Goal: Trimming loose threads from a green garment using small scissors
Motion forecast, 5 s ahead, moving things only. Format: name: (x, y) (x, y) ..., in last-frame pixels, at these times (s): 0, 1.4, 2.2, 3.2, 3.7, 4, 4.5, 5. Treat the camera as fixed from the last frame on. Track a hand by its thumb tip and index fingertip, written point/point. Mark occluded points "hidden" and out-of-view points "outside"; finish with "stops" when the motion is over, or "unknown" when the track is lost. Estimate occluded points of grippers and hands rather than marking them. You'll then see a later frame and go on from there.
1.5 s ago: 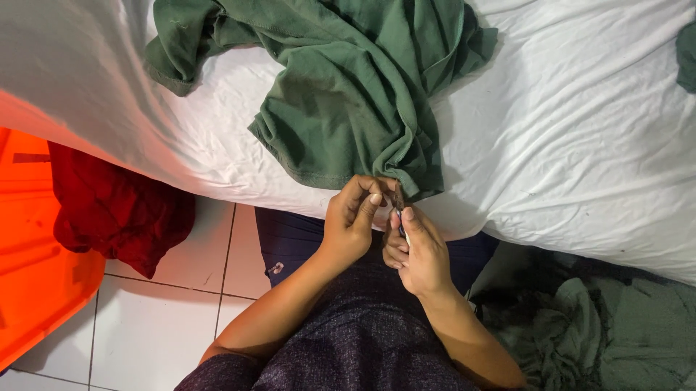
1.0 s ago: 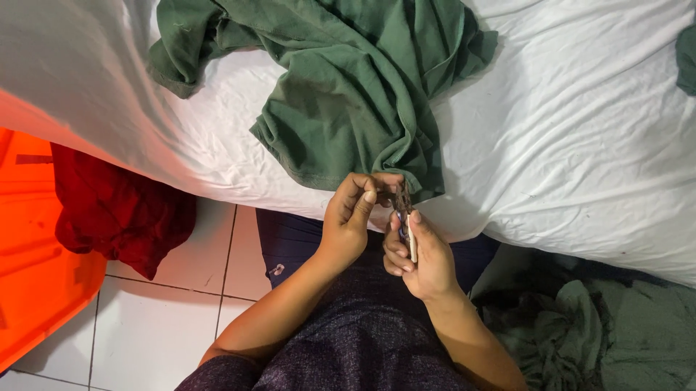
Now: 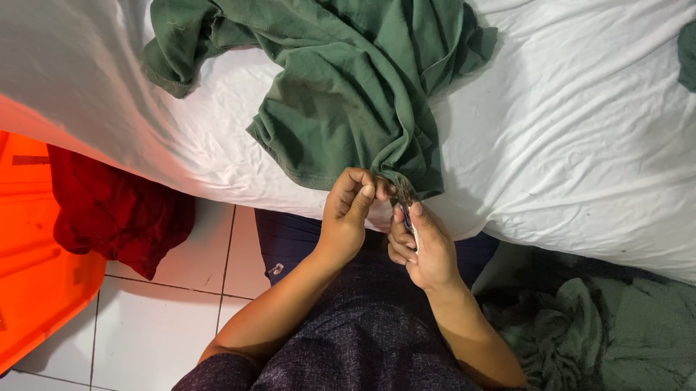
small thread scissors: (408, 213) (410, 222) (400, 223) (413, 232) (410, 232) (412, 226) (412, 222) (412, 213)
left hand: (369, 182)/(372, 190) (362, 178)/(363, 184) (381, 183)/(382, 180) (394, 196)/(396, 199) (401, 198)/(402, 203) (405, 202)/(406, 209) stops
right hand: (417, 203)/(393, 219) (418, 208)/(396, 226) (410, 211)/(385, 228) (424, 221)/(397, 236) (418, 223)/(392, 235) (422, 215)/(396, 228) (423, 211)/(398, 225) (421, 211)/(402, 227)

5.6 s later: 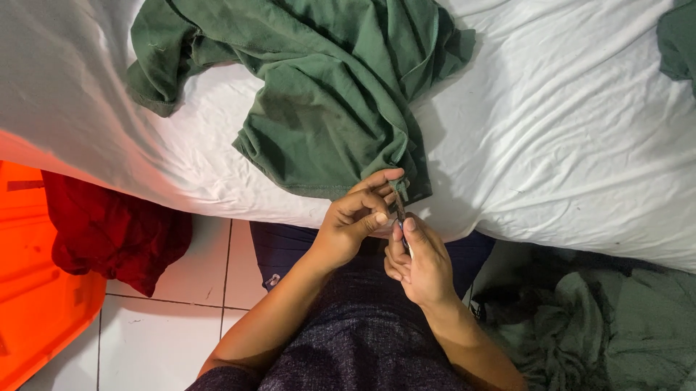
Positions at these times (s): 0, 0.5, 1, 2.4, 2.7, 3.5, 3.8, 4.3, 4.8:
green shirt: (331, 79) (330, 79) (332, 78) (332, 81) (335, 85) (341, 87) (341, 87) (344, 85) (334, 86)
small thread scissors: (401, 219) (419, 232) (447, 190) (440, 200) (413, 212) (415, 221) (407, 222) (410, 223) (436, 211)
left hand: (390, 211)/(390, 216) (388, 214)/(384, 218) (382, 217)/(381, 227) (401, 214)/(398, 194) (402, 216)/(399, 196) (391, 206)/(393, 201) (393, 209)/(395, 208) (393, 208)/(394, 206) (399, 216)/(401, 213)
right hand: (411, 220)/(392, 237) (421, 234)/(401, 238) (420, 190)/(421, 190) (421, 200)/(413, 205) (398, 202)/(405, 207) (407, 230)/(415, 220) (397, 228)/(410, 220) (404, 226)/(411, 223) (412, 216)/(418, 216)

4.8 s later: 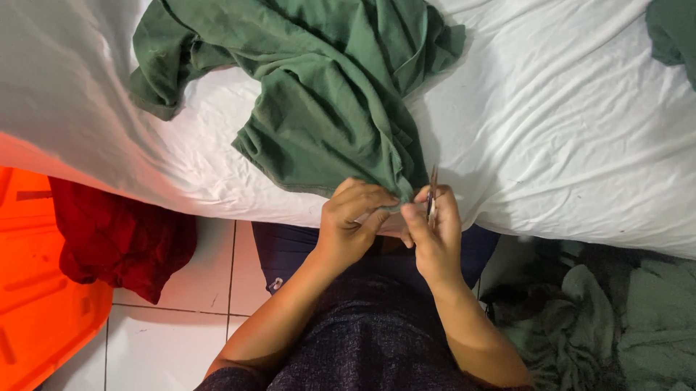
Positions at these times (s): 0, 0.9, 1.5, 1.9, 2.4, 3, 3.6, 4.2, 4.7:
small thread scissors: (432, 198) (482, 189) (464, 208) (447, 203) (489, 189) (466, 199) (474, 194) (490, 189) (504, 182)
left hand: (395, 204)/(396, 200) (321, 177)/(327, 174) (347, 179)/(348, 179) (384, 202)/(382, 193) (317, 179)/(331, 193) (409, 219)/(394, 196) (404, 215)/(398, 203) (387, 218)/(393, 225) (293, 179)/(272, 152)
right hand: (408, 204)/(415, 205) (448, 189)/(462, 191) (477, 196)/(458, 198) (410, 199)/(424, 203) (451, 185)/(465, 193) (424, 195)/(442, 203) (432, 190)/(448, 199) (449, 185)/(464, 194) (472, 177)/(481, 185)

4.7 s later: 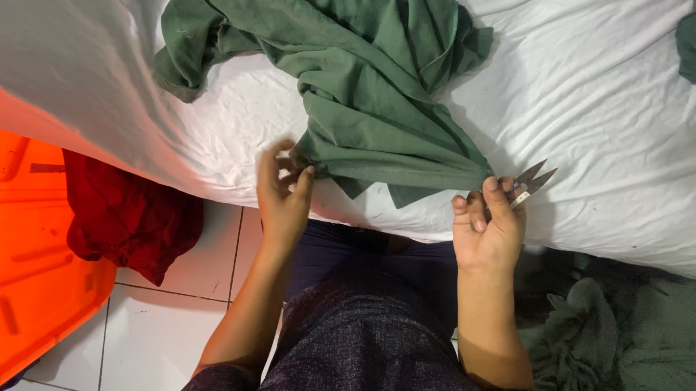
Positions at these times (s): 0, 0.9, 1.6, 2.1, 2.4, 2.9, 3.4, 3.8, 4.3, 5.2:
green shirt: (362, 76) (363, 72) (363, 71) (358, 60) (363, 71) (364, 73) (365, 74) (364, 72) (362, 73) (361, 68)
small thread scissors: (525, 188) (491, 206) (445, 197) (547, 185) (499, 193) (489, 197) (454, 208) (421, 194) (500, 222) (486, 200)
left hand: (312, 169)/(293, 141) (390, 188)/(386, 183) (390, 196)/(382, 176) (290, 124)/(302, 109) (301, 161)/(324, 159) (371, 184)/(349, 164) (366, 187)/(356, 167) (365, 197)/(352, 171) (358, 198)/(344, 170) (327, 173)/(329, 169)
right hand: (492, 181)/(502, 189) (496, 185)/(488, 189) (413, 188)/(427, 217) (515, 177)/(512, 202) (469, 184)/(482, 209) (460, 185)/(471, 209) (425, 194)/(432, 194) (401, 185)/(405, 189) (474, 202)/(489, 204) (449, 184)/(456, 180)

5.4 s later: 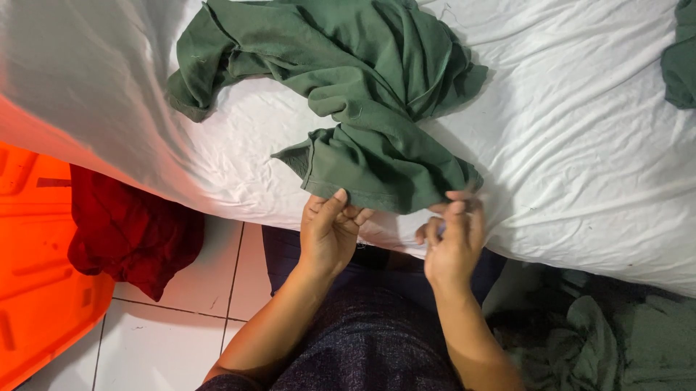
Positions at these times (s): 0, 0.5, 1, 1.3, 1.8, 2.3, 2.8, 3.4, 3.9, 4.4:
small thread scissors: (457, 217) (422, 210) (475, 203) (490, 202) (473, 212) (418, 217) (412, 209) (421, 209) (396, 218) (395, 217)
left hand: (341, 195)/(342, 187) (364, 214)/(363, 200) (330, 200)/(334, 187) (324, 190)/(336, 176) (342, 206)/(345, 185) (358, 215)/(362, 185) (376, 217)/(382, 187) (376, 199)/(377, 195) (370, 197)/(374, 191) (371, 199)/(372, 190)
right hand: (460, 202)/(451, 193) (407, 212)/(405, 210) (449, 198)/(458, 195) (463, 195)/(472, 194) (469, 203)/(454, 202) (390, 217)/(396, 207) (386, 202)/(387, 218) (392, 206)/(398, 223) (391, 225)/(395, 215) (388, 224)/(396, 215)

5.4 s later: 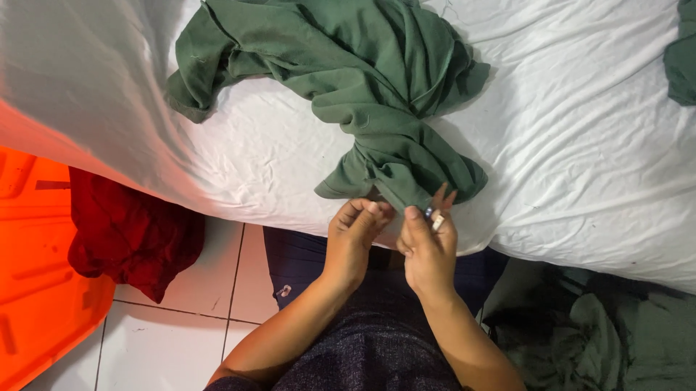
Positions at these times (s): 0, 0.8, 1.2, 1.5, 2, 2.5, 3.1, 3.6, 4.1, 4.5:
green shirt: (367, 92) (366, 89) (363, 88) (358, 84) (352, 81) (391, 98) (401, 98) (400, 95) (398, 96) (405, 97)
small thread scissors: (437, 211) (453, 216) (461, 199) (467, 173) (477, 134) (486, 98) (416, 226) (417, 234) (440, 237) (510, 203)
left hand: (376, 203)/(378, 207) (318, 191)/(320, 176) (336, 204)/(344, 176) (349, 209)/(357, 189) (351, 207)/(351, 199) (336, 200)/(332, 200) (356, 200)/(360, 183) (372, 222)/(366, 174) (352, 174)/(349, 169) (320, 130)/(331, 110)
right hand: (409, 203)/(415, 210) (422, 213)/(436, 233) (432, 175)/(438, 179) (366, 121)/(390, 97) (351, 97)/(367, 94) (452, 82)/(475, 81) (380, 222)/(400, 196) (398, 218)/(399, 212) (411, 226)/(414, 221) (476, 190)/(478, 175)

